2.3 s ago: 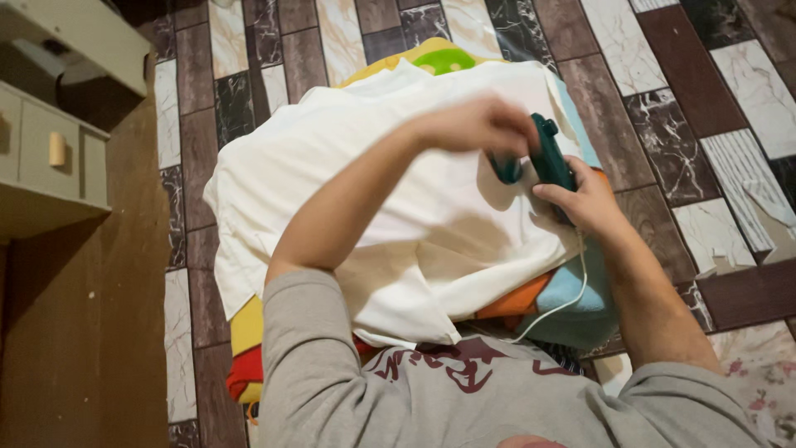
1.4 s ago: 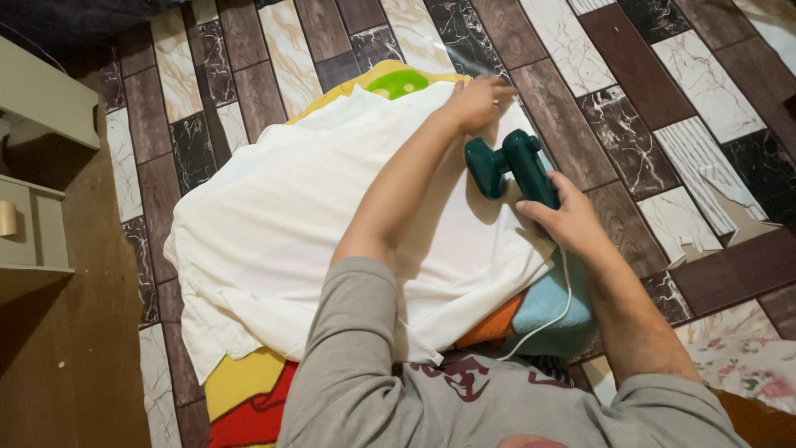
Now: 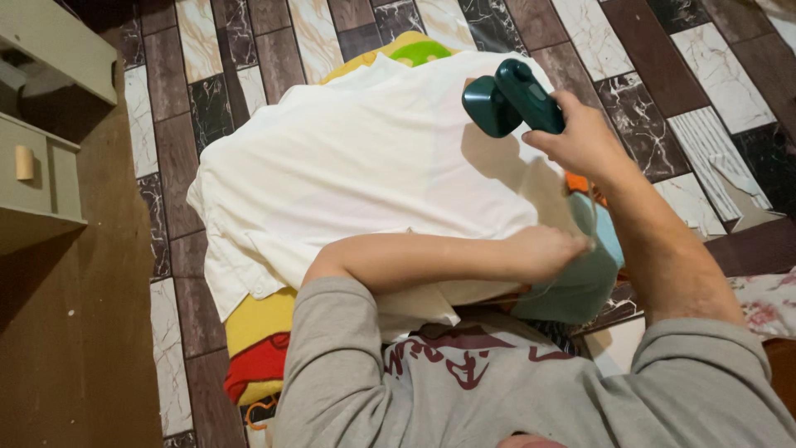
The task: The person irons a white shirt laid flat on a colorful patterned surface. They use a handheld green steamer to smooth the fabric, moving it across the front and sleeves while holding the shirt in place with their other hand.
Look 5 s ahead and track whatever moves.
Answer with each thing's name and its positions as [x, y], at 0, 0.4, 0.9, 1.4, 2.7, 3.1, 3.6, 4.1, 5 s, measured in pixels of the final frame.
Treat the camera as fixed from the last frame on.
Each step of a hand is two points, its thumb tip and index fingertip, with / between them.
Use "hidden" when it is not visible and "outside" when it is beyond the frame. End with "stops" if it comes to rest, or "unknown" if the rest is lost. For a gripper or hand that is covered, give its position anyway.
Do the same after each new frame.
green handheld steamer iron: [512, 100] [501, 105] [471, 140] [462, 130] [488, 137] [493, 138] [485, 148] [463, 142] [439, 130]
left hand: [566, 257]/[580, 249] [546, 281]/[573, 266] [397, 265]/[400, 249] [384, 291]/[393, 282] [545, 283]/[561, 225] [559, 270]/[575, 245] [570, 278]/[607, 266] [534, 330]/[544, 323] [481, 350]/[503, 309]
right hand: [528, 139]/[550, 97] [519, 144]/[537, 103] [502, 173]/[504, 133] [495, 163]/[497, 120] [523, 164]/[524, 131] [528, 168]/[531, 136] [517, 177]/[526, 149] [488, 178]/[503, 145] [461, 167]/[478, 135]

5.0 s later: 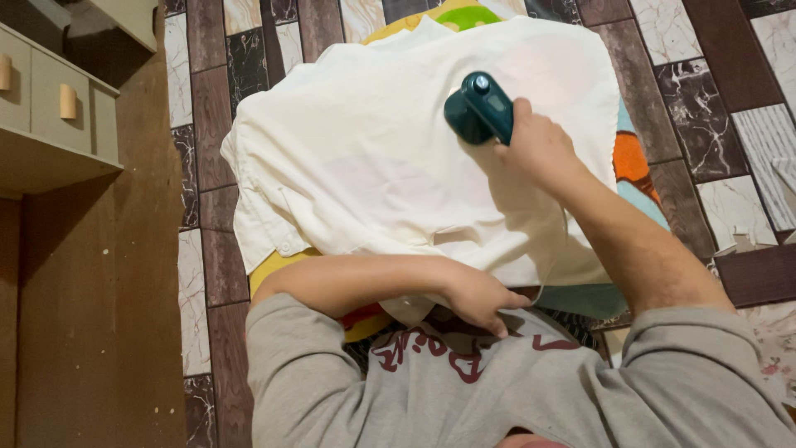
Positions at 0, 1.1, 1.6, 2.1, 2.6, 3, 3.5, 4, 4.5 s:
green handheld steamer iron: [480, 108] [472, 120] [472, 113] [474, 112] [524, 85] [559, 91] [474, 131] [415, 127] [368, 116]
left hand: [502, 339]/[528, 300] [434, 137]/[413, 102] [435, 136]/[415, 101] [437, 138]/[417, 102] [439, 139]/[419, 102] [433, 147]/[411, 104] [375, 174]/[348, 105] [360, 173]/[326, 106] [293, 168]/[244, 128]
right hand: [499, 150]/[521, 117] [493, 160]/[514, 132] [492, 155]/[513, 124] [493, 153]/[516, 123] [531, 127]/[565, 96] [559, 134]/[599, 107] [500, 169]/[517, 138] [446, 162]/[457, 134] [398, 148]/[407, 117]

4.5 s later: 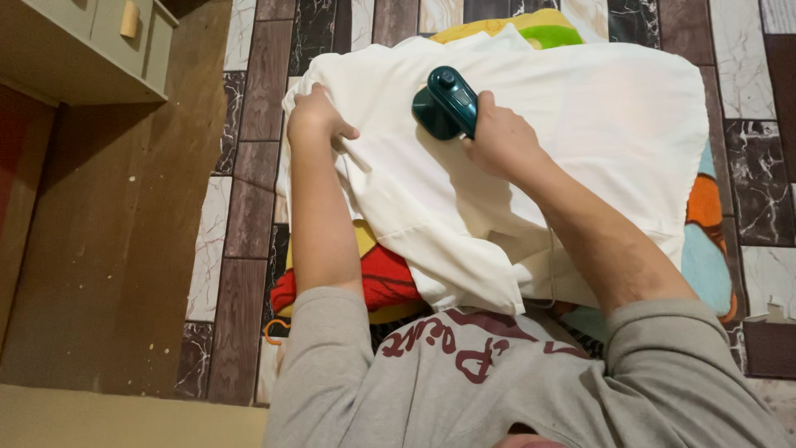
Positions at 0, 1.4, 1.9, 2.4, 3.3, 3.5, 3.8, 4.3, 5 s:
green handheld steamer iron: [446, 103] [463, 176] [408, 145] [363, 121] [387, 140] [414, 157] [451, 172] [467, 171] [409, 99]
left hand: [355, 138]/[314, 88] [319, 118]/[298, 116] [320, 133]/[300, 123] [319, 135]/[301, 125] [322, 136]/[302, 126] [320, 137]/[303, 127] [319, 138]/[303, 127] [311, 134]/[300, 123] [364, 91]/[361, 55]
right hand: [468, 142]/[485, 113] [500, 207]/[505, 178] [440, 176]/[448, 147] [394, 149]/[400, 122] [421, 170]/[426, 142] [447, 186]/[454, 160] [483, 207]/[492, 177] [495, 204]/[509, 179] [432, 130]/[446, 106]

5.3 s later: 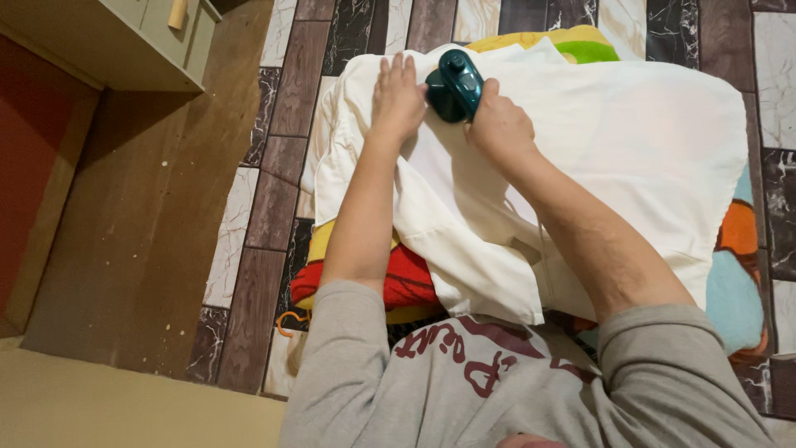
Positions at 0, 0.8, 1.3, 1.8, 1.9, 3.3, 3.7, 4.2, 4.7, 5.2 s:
green handheld steamer iron: [455, 87] [566, 92] [605, 120] [553, 149] [538, 149] [484, 129] [483, 172] [446, 177] [421, 160] [449, 181]
left hand: [421, 88]/[409, 55] [459, 114]/[428, 68] [460, 118]/[427, 70] [460, 117]/[428, 70] [460, 117]/[428, 70] [406, 148]/[410, 89] [394, 140]/[402, 90] [383, 100]/[396, 95] stops
right hand: [472, 124]/[492, 96] [566, 133]/[605, 108] [607, 164]/[647, 141] [565, 192]/[596, 166] [554, 194]/[582, 167] [505, 170]/[524, 143] [511, 213]/[526, 187] [476, 213]/[488, 186] [450, 197]/[462, 169] [461, 217]/[489, 192]

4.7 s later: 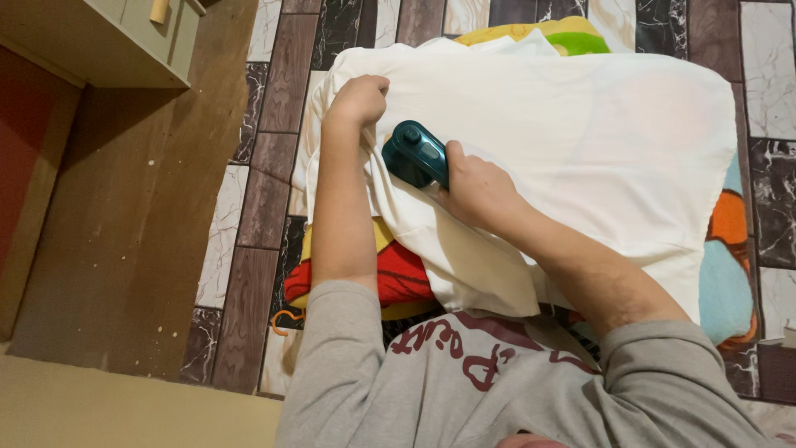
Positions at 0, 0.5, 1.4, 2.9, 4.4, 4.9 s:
green handheld steamer iron: [415, 154] [443, 174] [486, 192] [502, 77] [525, 169] [527, 118]
left hand: [373, 96]/[385, 94] [374, 99]/[386, 96] [378, 99]/[387, 93] [390, 104]/[386, 94] [469, 140]/[475, 109] [481, 126]/[472, 88]
right hand: [445, 191]/[456, 162] [456, 210]/[483, 184] [507, 230]/[528, 203] [512, 119]/[540, 90] [540, 211]/[567, 191] [536, 159]/[566, 137]

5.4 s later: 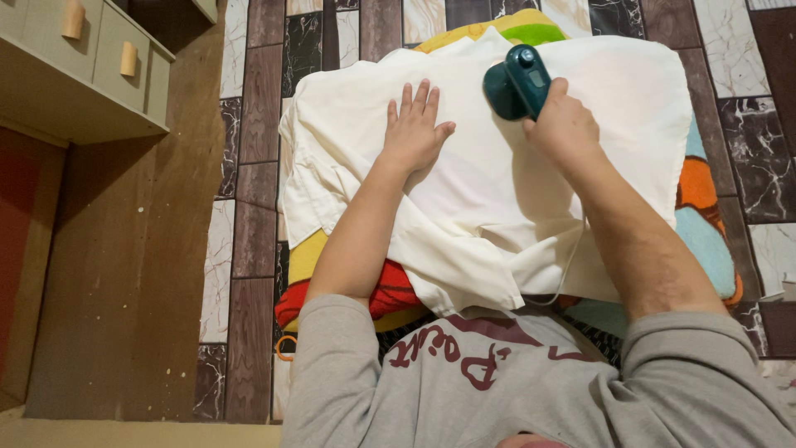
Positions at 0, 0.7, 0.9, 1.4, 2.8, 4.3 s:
green handheld steamer iron: [517, 83] [554, 118] [540, 140] [490, 129] [601, 97] [515, 137]
left hand: [452, 126]/[434, 89] [450, 124]/[434, 87] [449, 124]/[434, 87] [439, 120]/[429, 87] [488, 180]/[484, 120] [453, 134]/[442, 94]
right hand: [525, 124]/[557, 97] [563, 160]/[598, 133] [554, 182]/[584, 155] [504, 166]/[530, 143] [597, 138]/[643, 113] [528, 176]/[558, 150]

